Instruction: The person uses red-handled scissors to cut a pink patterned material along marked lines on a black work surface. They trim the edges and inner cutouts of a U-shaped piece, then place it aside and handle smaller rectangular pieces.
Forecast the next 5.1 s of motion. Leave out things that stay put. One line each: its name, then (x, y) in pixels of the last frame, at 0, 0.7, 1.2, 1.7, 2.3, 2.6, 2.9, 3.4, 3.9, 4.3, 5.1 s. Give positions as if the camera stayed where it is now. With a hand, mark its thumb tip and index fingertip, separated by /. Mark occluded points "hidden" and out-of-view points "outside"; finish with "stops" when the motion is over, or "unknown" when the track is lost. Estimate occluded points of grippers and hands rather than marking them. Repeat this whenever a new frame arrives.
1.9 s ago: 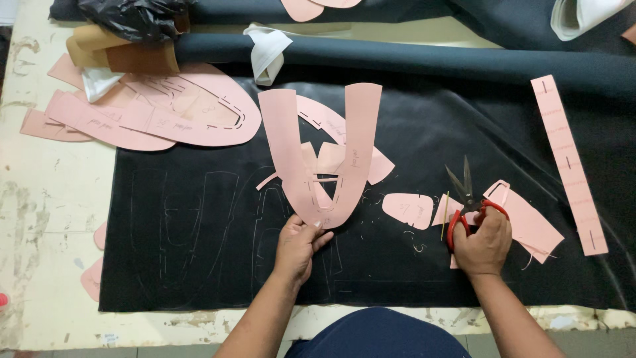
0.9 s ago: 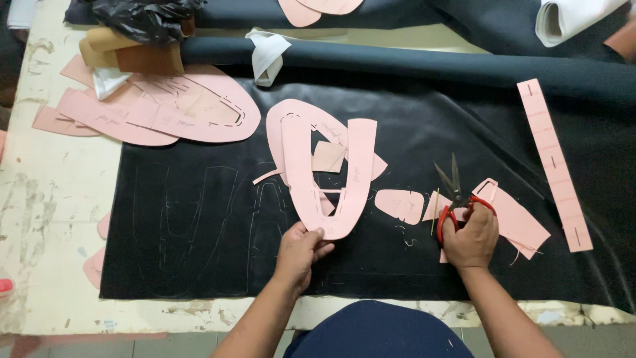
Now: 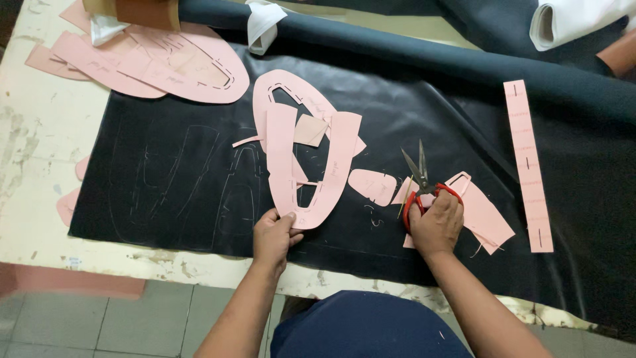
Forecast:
pink U-shaped pattern with crossbar: (333, 181) (347, 181) (258, 169) (269, 178) (298, 201) (221, 173) (218, 175) (217, 174) (232, 173) (281, 196) (239, 118)
pink U-shaped slotted pattern: (318, 104) (318, 104) (318, 104) (318, 104) (318, 104) (318, 104) (318, 104) (340, 108) (374, 87) (249, 146) (251, 85)
red-handled scissors: (425, 188) (424, 187) (442, 216) stops
left hand: (293, 211)/(297, 210) (298, 219)/(303, 211) (223, 213)/(226, 207) (230, 226)/(235, 216) (239, 214)/(246, 207) (172, 201)/(174, 194) (170, 200)/(172, 194) (170, 200)/(172, 193) (194, 214)/(193, 195) (240, 211)/(251, 202) (171, 122)/(150, 113)
right hand: (409, 197)/(441, 180) (414, 197)/(439, 183) (430, 227)/(461, 228) (369, 232)/(372, 224) (353, 227)/(366, 206) (347, 237)/(359, 211) (340, 220)/(353, 198) (317, 176)/(334, 163) (340, 187)/(342, 184) (300, 236)/(301, 224) (335, 231)/(342, 216)

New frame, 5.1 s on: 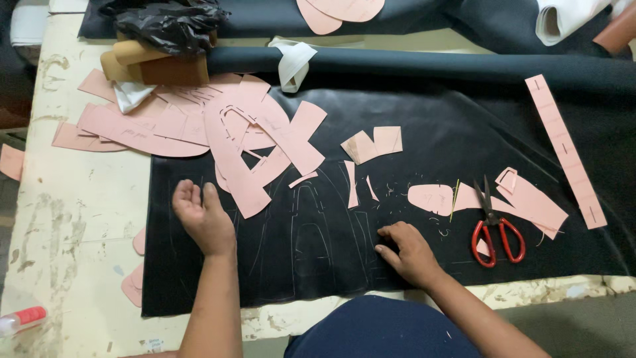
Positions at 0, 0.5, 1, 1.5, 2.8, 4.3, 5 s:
pink U-shaped pattern with crossbar: (276, 162) (276, 162) (276, 162) (276, 162) (276, 162) (250, 143) (251, 146)
pink U-shaped slotted pattern: (280, 127) (280, 127) (280, 127) (280, 127) (280, 127) (354, 157) (371, 154)
small narrow pink strip: (352, 184) (352, 184) (350, 190) (352, 194) (226, 165) (240, 174) (164, 179)
left hand: (205, 178)/(180, 173) (273, 222)/(257, 199) (274, 223)/(258, 203) (280, 224)/(263, 201) (245, 171)/(242, 168) (255, 184)/(245, 170) (202, 182)/(206, 176)
right hand: (378, 248)/(381, 233) (348, 240)/(340, 212) (362, 235)/(361, 220) (366, 213)/(371, 200) (358, 254)/(359, 245) (382, 211)/(380, 215) (387, 219)/(382, 222)

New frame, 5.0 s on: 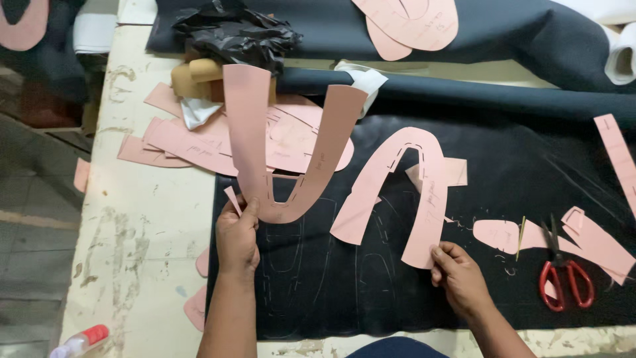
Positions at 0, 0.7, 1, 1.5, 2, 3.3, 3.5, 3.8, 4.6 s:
pink U-shaped pattern with crossbar: (320, 171) (271, 186) (230, 198) (160, 250) (147, 255) (179, 251) stops
pink U-shaped slotted pattern: (433, 184) (337, 183) (332, 186) (329, 191) stops
red-handled scissors: (558, 260) (558, 260) (558, 260) (558, 260) (558, 260) (558, 260) (558, 260) (552, 254) (622, 274)
small narrow pink strip: (234, 200) (200, 242) (172, 261) (127, 312) (139, 273) hidden hidden hidden hidden
left hand: (257, 200)/(259, 194) (223, 234)/(222, 234) (192, 249)/(196, 244) (141, 301)/(140, 292) (146, 281)/(126, 270) (319, 291)/(308, 264) (313, 288)/(302, 260) (302, 283)/(289, 258) (335, 287)/(315, 259)
right hand: (434, 246)/(428, 248) (371, 252)/(364, 234) (371, 263)/(366, 238) (368, 259)/(364, 234) (367, 256)/(367, 232) (453, 275)/(466, 250) (458, 274)/(469, 252) (527, 261)/(555, 247) (597, 278)/(623, 277)

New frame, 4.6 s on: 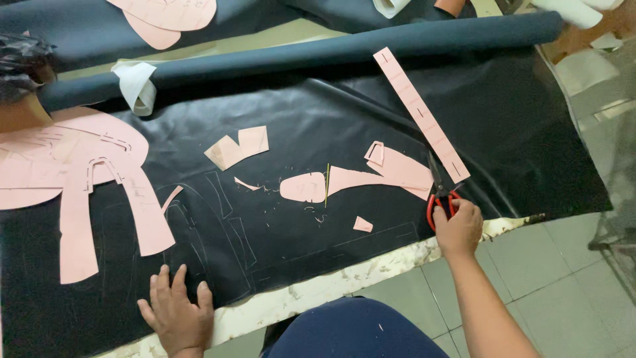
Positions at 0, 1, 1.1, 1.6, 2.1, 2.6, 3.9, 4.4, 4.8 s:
rectangular pink card piece: (403, 170) (291, 221) (284, 217) (256, 234) (287, 259) (270, 223) (289, 224) (278, 230) (263, 235)
small rounded pink tongue pattern: (303, 188) (303, 188) (303, 188) (302, 198) (298, 229) (355, 202) (324, 227) (267, 234) (249, 235)
left hand: (204, 279)/(180, 260) (268, 248)/(274, 235) (272, 245)/(278, 229) (249, 262)/(253, 251) (278, 267)/(282, 252) (264, 237)/(270, 231) (277, 233)/(288, 221) (197, 226)/(201, 199) outside/(17, 221)
right hand: (433, 200)/(451, 193) (311, 234)/(308, 235) (305, 229)/(299, 218) (314, 208)/(313, 184) (307, 230)/(309, 224) (362, 213)/(361, 207) (337, 246)/(337, 242) (288, 239)/(287, 237) (272, 237)/(269, 235)

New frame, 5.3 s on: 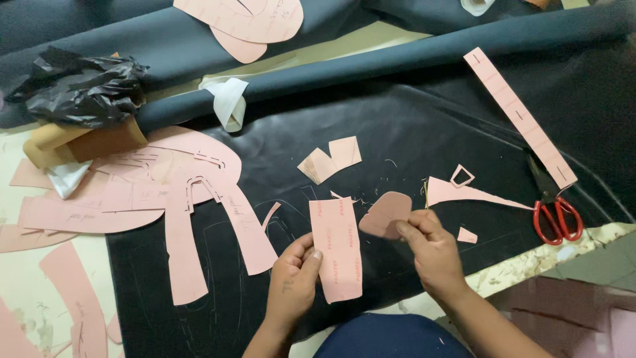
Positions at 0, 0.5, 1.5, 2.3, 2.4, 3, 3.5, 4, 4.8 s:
rectangular pink card piece: (336, 249) (357, 257) (359, 266) (338, 270) (344, 265) (331, 262) (351, 255) (346, 262) (340, 259)
small rounded pink tongue pattern: (386, 215) (356, 255) (358, 258) (367, 227) (349, 242) (348, 251) (354, 244) (346, 253) (340, 246)
left hand: (319, 250)/(324, 234) (340, 254)/(347, 239) (341, 253)/(341, 240) (309, 238)/(309, 219) (313, 239)/(314, 221) (328, 248)/(326, 229) (329, 244)/(333, 236) (324, 247)/(338, 239) (318, 242)/(330, 236)
right hand: (401, 224)/(395, 223) (383, 260)/(366, 238) (373, 257)/(367, 252) (391, 240)/(384, 234) (371, 259)/(366, 249) (370, 267)/(368, 254) (371, 245)/(370, 242) (365, 244)/(361, 249) (358, 256)/(354, 256)

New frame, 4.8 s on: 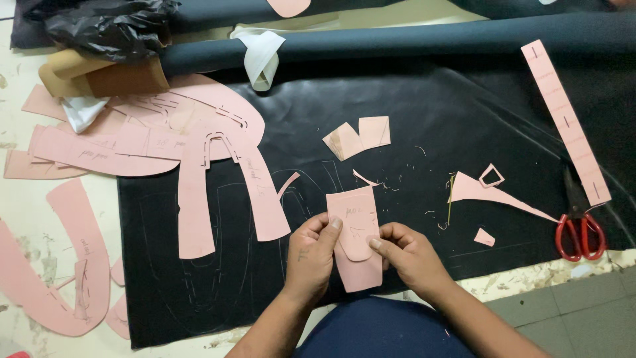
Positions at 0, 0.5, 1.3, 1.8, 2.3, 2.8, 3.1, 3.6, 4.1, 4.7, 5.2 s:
rectangular pink card piece: (355, 241) (343, 230) (358, 233) (360, 232) (359, 229) (361, 233) (363, 249) (360, 210) (362, 210) (359, 213) (346, 212)
small rounded pink tongue pattern: (357, 228) (392, 216) (356, 223) (360, 219) (360, 215) (362, 222) (367, 248) (371, 221) (362, 227) (360, 229) (394, 218)
left hand: (337, 220)/(348, 217) (323, 214)/(333, 208) (344, 223)/(354, 209) (345, 235)/(346, 212) (344, 240)/(344, 206) (344, 240)/(352, 211) (337, 239)/(345, 210) (349, 225)/(359, 222) (345, 223)/(354, 208) (342, 224)/(355, 209) (332, 220)/(342, 207)
right hand: (372, 241)/(367, 240) (410, 203)/(412, 193) (379, 236)/(380, 234) (379, 242)/(377, 233) (383, 241)/(373, 230) (378, 244)/(374, 229) (385, 241)/(380, 234) (391, 236)/(388, 237) (376, 246)/(373, 249) (370, 251)/(370, 247) (404, 226)/(410, 210)

